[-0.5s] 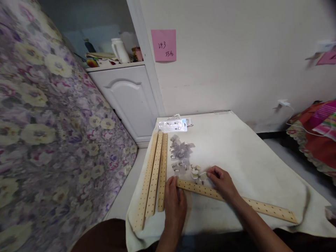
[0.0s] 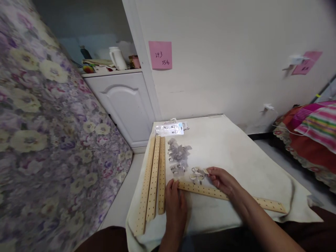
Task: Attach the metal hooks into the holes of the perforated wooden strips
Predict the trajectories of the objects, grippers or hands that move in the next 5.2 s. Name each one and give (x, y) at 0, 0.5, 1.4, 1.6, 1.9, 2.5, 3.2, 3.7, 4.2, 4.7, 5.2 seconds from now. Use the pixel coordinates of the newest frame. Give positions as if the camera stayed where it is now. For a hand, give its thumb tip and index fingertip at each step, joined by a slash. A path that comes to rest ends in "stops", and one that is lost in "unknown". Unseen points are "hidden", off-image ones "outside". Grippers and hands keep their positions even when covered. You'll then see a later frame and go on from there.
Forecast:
metal hook with white base: (205, 172) (206, 172) (187, 190) (188, 192) (188, 193) (185, 202) (185, 200) (188, 195) (188, 199) (181, 192) (165, 183)
left hand: (179, 193)/(178, 182) (184, 195)/(186, 185) (183, 191)/(187, 187) (184, 192)/(189, 188) (183, 191)/(185, 192) (186, 194)/(186, 196) (180, 190)/(182, 190) (185, 197)/(185, 193) (186, 198)/(184, 201) (178, 192)/(177, 197) (163, 184)/(163, 190)
right hand: (208, 172)/(209, 173) (208, 171)/(210, 173) (196, 193)/(191, 191) (196, 194)/(191, 193) (192, 191)/(193, 192) (188, 195)/(189, 197) (184, 200)/(185, 199) (188, 196)/(186, 194) (188, 197)/(189, 198) (212, 198)/(211, 189) (219, 202)/(217, 197)

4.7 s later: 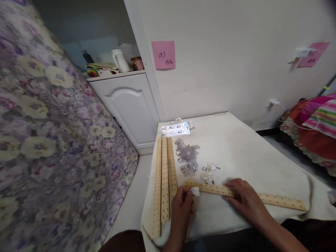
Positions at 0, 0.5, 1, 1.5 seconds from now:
perforated wooden strip: (242, 194) (241, 199) (242, 201) (243, 203)
metal hook with white base: (195, 191) (179, 183) (178, 182) (192, 188)
left hand: (192, 191)/(192, 197) (177, 184)/(177, 190) (176, 183)/(176, 189) (189, 189)/(189, 194)
right hand: (228, 196)/(225, 187) (235, 200)/(232, 195) (235, 202)/(233, 198) (213, 188)/(210, 186)

